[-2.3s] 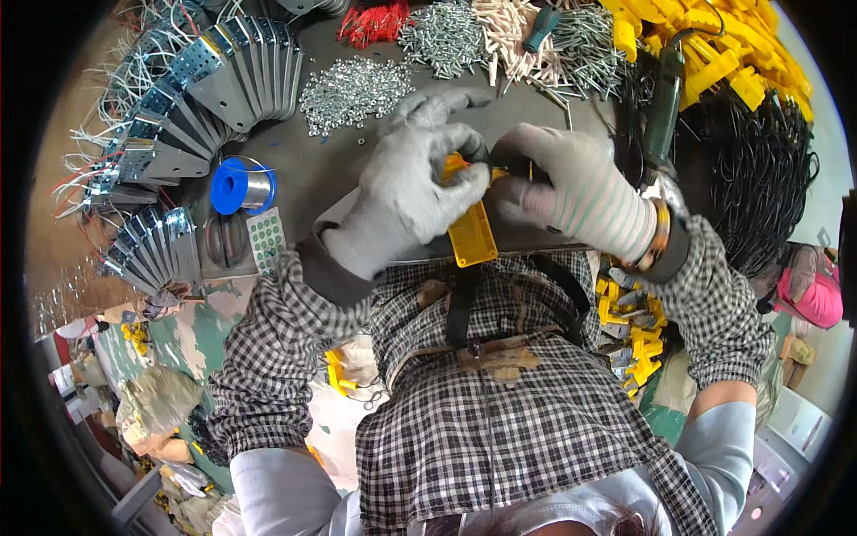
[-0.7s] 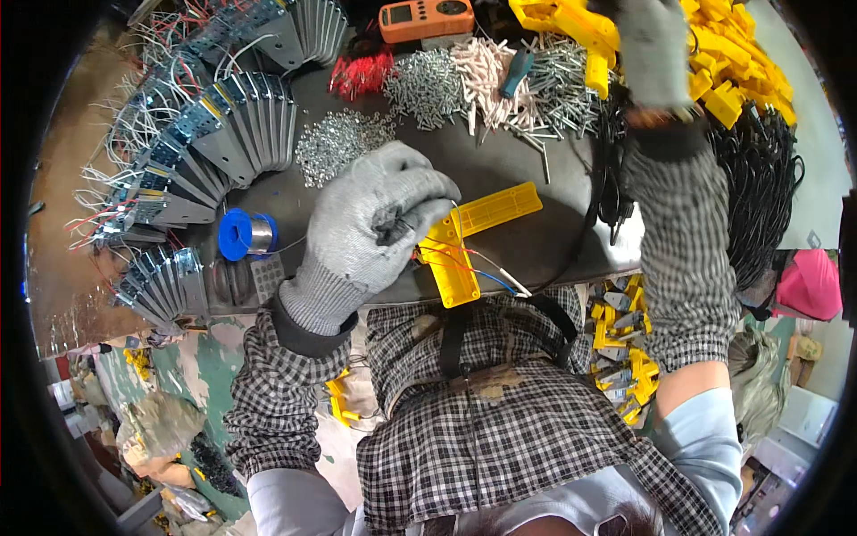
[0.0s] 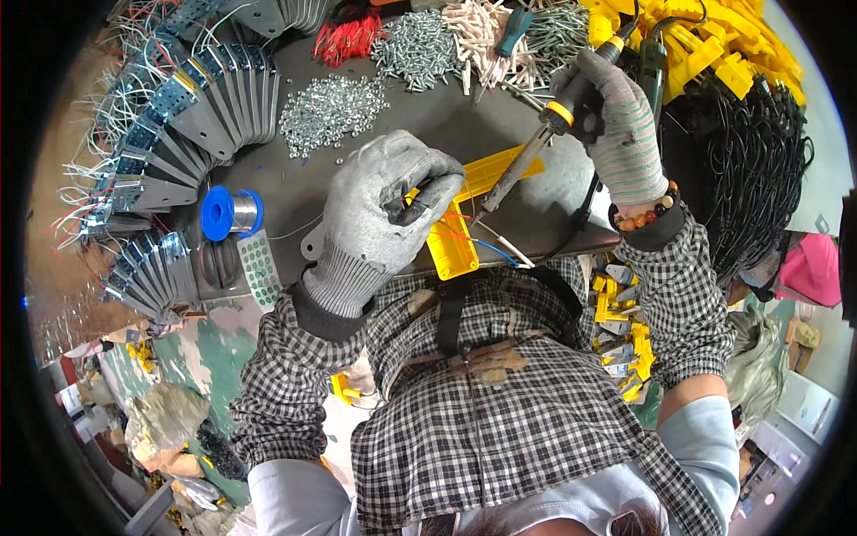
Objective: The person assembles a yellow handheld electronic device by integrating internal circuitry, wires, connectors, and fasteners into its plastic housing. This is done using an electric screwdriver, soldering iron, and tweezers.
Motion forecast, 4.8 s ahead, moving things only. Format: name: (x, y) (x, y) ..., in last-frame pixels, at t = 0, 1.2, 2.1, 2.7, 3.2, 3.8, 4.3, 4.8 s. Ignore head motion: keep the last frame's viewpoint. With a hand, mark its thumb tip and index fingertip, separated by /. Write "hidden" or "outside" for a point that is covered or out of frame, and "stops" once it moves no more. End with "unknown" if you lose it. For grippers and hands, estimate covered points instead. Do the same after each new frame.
yellow housing half with metal heating plate: (446, 225) (446, 225) (446, 225) (446, 225) (429, 226) (468, 175) (440, 227) (429, 247)
soldering iron: (557, 115) (553, 119) (549, 122) (555, 120) outside hidden hidden hidden
solder wire from blue spool: (297, 229) (293, 238) (284, 248) (279, 217) (291, 232) (303, 213) stops
black power cord: (569, 234) (569, 234) (569, 234) (569, 234) (569, 234) (534, 237) (506, 183) (504, 187)
left hand: (444, 183)/(445, 172) (452, 192)/(449, 183) (450, 225)/(446, 212) (422, 187)/(425, 172) (418, 265)/(398, 184) (473, 239)/(480, 177) (440, 206)/(432, 189) (441, 201)/(443, 173)
right hand: (591, 62)/(570, 78) (588, 63)/(567, 81) (575, 62)/(559, 84) (579, 64)/(559, 76) outside (535, 250)/(520, 217) (502, 192)/(503, 167) (482, 193)/(484, 179)

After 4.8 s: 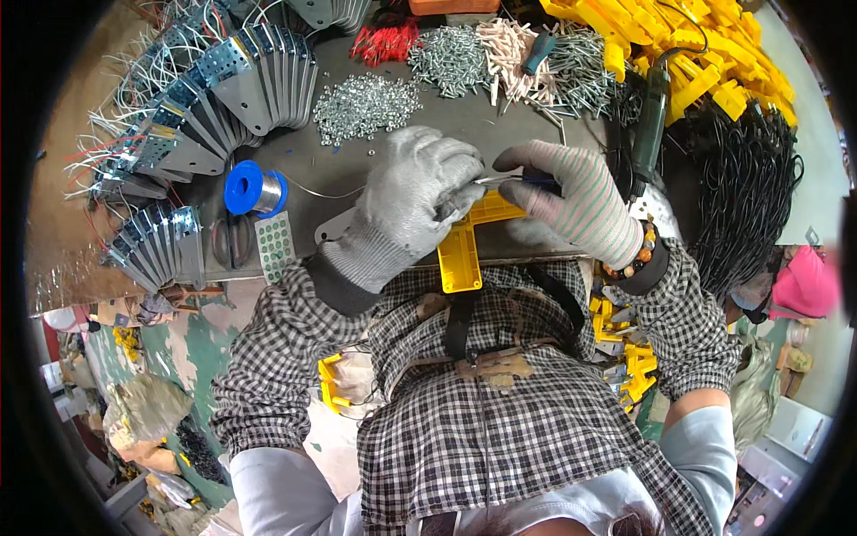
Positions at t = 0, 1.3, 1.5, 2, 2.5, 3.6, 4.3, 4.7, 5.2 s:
yellow housing half with metal heating plate: (457, 236) (460, 237) (464, 246) (458, 238) (451, 228) (462, 232) (469, 202) (469, 202) (460, 202)
teal-handled screwdriver: (538, 52) (538, 52) (538, 52) (538, 52) (538, 52) (570, 84) hidden hidden (483, 56)
black power cord: (536, 178) (541, 184) (542, 189) (542, 193) (551, 202) (562, 223) (562, 223) (562, 223) (566, 237)
left hand: (471, 194)/(475, 169) (482, 191)/(483, 171) (477, 191)/(476, 173) (467, 198)/(467, 186) (463, 179)/(480, 170) (451, 195)/(460, 185) (495, 123)/(501, 96) (456, 166)/(456, 129) (450, 204)/(456, 180)
right hand: (510, 188)/(511, 177) (529, 190)/(523, 180) (524, 195)/(520, 181) (514, 200)/(510, 190) (519, 204)/(512, 192) (592, 36)/(580, 28) (483, 113)/(465, 127) (503, 94)/(491, 107) (589, 220)/(577, 197)

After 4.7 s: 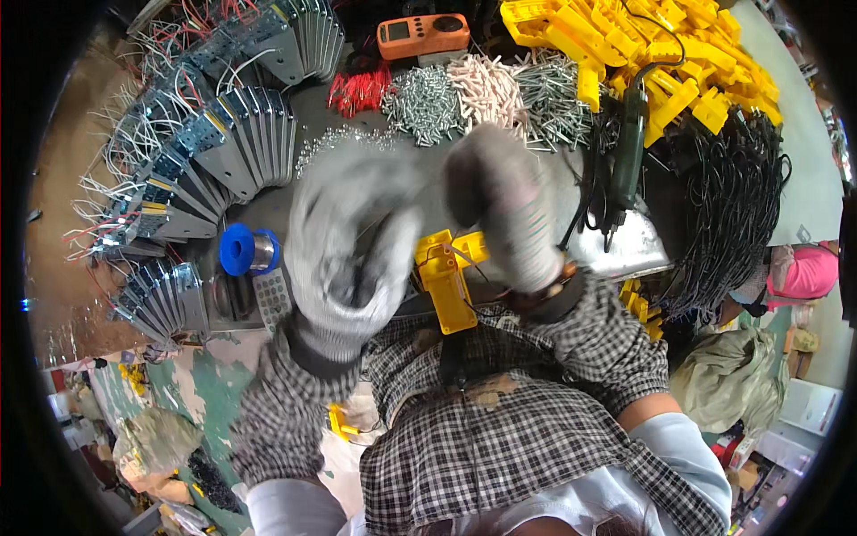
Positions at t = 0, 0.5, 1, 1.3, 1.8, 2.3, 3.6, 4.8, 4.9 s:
yellow housing half with metal heating plate: (442, 271) (438, 252) (441, 251) (435, 251) (431, 237) (418, 229) (422, 249) (431, 235) (403, 245)
yellow housing cover: hidden hidden hidden hidden hidden hidden hidden (555, 201) (456, 246)
black power cord: (570, 234) (547, 275) (530, 212) (496, 226) (567, 208) (583, 215) (556, 201) stops
left hand: (423, 238)/(419, 202) (428, 255)/(432, 231) (416, 260)/(440, 231) (423, 260)/(413, 203) (459, 325)/(452, 272) (461, 322)/(440, 271) (447, 304)/(438, 282) (463, 316)/(448, 268) (459, 323)/(421, 276)
right hand: (468, 149)/(458, 161) (570, 253)/(555, 233) (541, 215)/(517, 199) (504, 228)/(491, 219) (467, 229)/(472, 209) (452, 238)/(446, 224) outside (514, 227)/(491, 173) (486, 238)/(469, 185)

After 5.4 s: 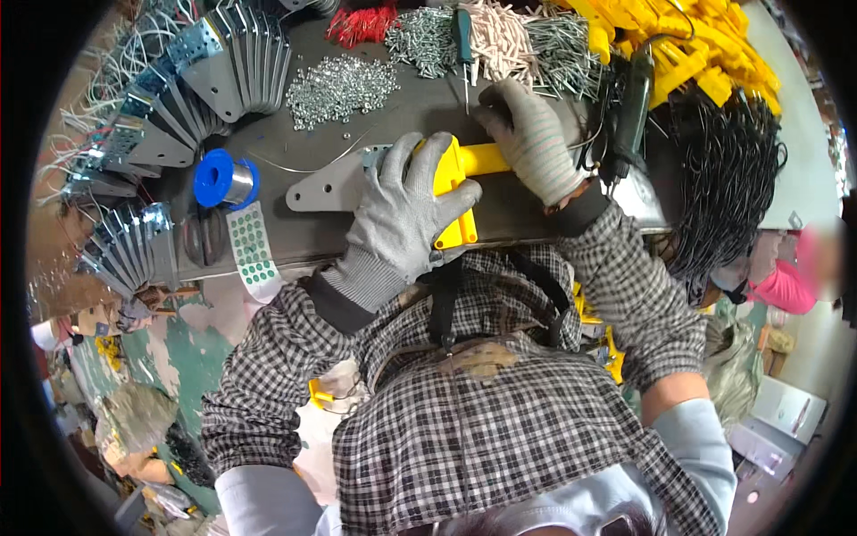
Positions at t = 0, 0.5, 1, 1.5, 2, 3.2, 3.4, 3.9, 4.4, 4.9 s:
yellow housing half with metal heating plate: (375, 163) (366, 182) (401, 186) (395, 180) stops
teal-handled screwdriver: (463, 39) (462, 42) (524, 19) (528, 25) stops
left hand: (456, 249)/(468, 190) (463, 241)/(468, 187) (465, 248)/(503, 230) (403, 92)/(408, 81) (409, 92)/(407, 92) (414, 45)/(417, 35) (397, 126)/(402, 102) (425, 255)/(423, 240) (435, 127)/(435, 117) (428, 130)/(427, 121)
right hand: (480, 112)/(486, 99) (454, 97)/(476, 96) (485, 70)/(507, 61) (461, 95)/(455, 75) (469, 94)/(460, 79) (482, 85)/(474, 74) (474, 94)/(466, 80) (464, 166)/(461, 147) (481, 262)/(467, 245) (488, 268)/(461, 242)

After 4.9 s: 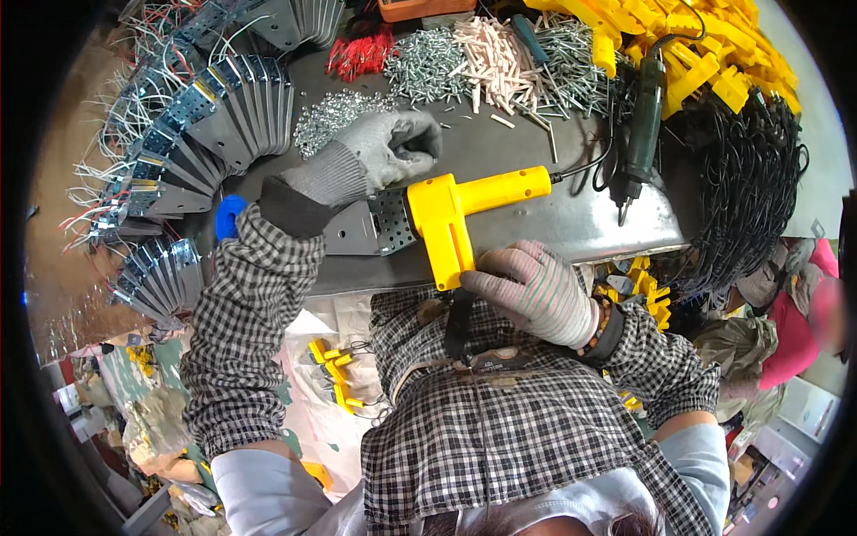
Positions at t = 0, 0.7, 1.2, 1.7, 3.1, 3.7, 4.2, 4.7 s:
yellow housing half with metal heating plate: (400, 218) (400, 218) (400, 218) (400, 218) (400, 218) (400, 218) (392, 242) (384, 234)
yellow housing cover: (442, 218) (442, 218) (442, 218) (442, 218) (442, 218) (442, 218) (439, 234) (428, 230)
dark green electric screwdriver: (644, 123) (644, 123) (644, 123) (644, 123) (644, 123) (644, 123) (644, 123) (702, 121)
left hand: (431, 163)/(431, 154) (405, 143)/(403, 132) (409, 107)/(407, 98) (526, 166)/(522, 161) (533, 144)/(539, 139) (465, 153)/(475, 149) (461, 180)/(482, 170) (461, 187)/(455, 173)
right hand: (495, 299)/(467, 277) (451, 128)/(439, 114) (457, 135)/(454, 129) (543, 211)/(538, 204) (654, 158)/(658, 159) (511, 213)/(509, 202) (530, 227)/(532, 194) (670, 134)/(680, 98)

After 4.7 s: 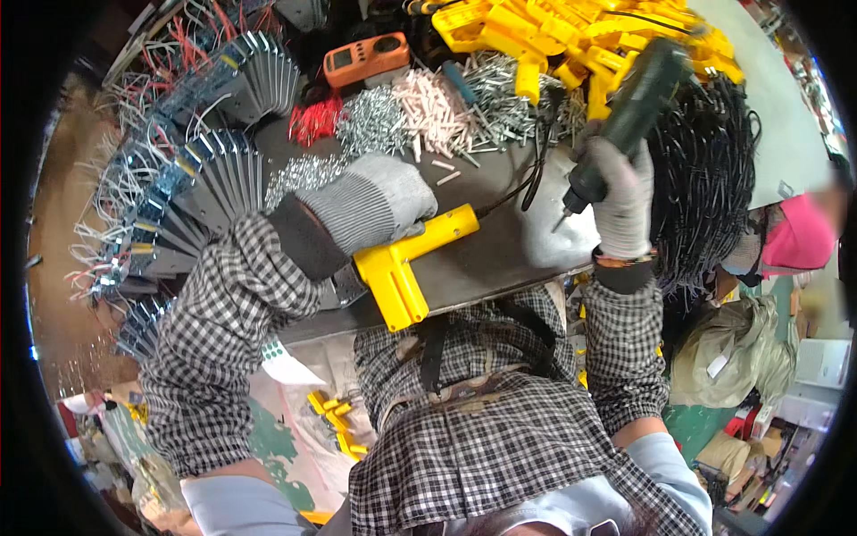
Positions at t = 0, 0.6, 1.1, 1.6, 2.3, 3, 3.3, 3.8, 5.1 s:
yellow housing half with metal heating plate: (351, 279) (346, 262) (349, 263) (351, 261) (373, 244) (377, 241) (384, 239) (388, 242) (398, 260)
yellow housing cover: (388, 272) (412, 309) (421, 316) (422, 314) (457, 276) (465, 272) (467, 278) (480, 275) (437, 250)
dark green electric screwdriver: (627, 123) (552, 110) (539, 119) (565, 176) (582, 264) (528, 281) (498, 298) (480, 322) (553, 119)
left hand: (414, 230)/(407, 218) (454, 256)/(447, 219) (461, 258)/(443, 231) (460, 253)/(444, 233) (474, 222)/(457, 195) (472, 221)/(461, 198) (473, 211)/(464, 199) (476, 215)/(465, 209) (435, 276)/(388, 223)
right hand: (594, 144)/(605, 107) (477, 118)/(485, 95) (460, 140)/(473, 108) (480, 207)/(471, 167) (539, 346)/(507, 263) (478, 316)/(472, 243) (453, 389)/(423, 333) (465, 399)/(422, 323) (591, 64)/(554, 52)

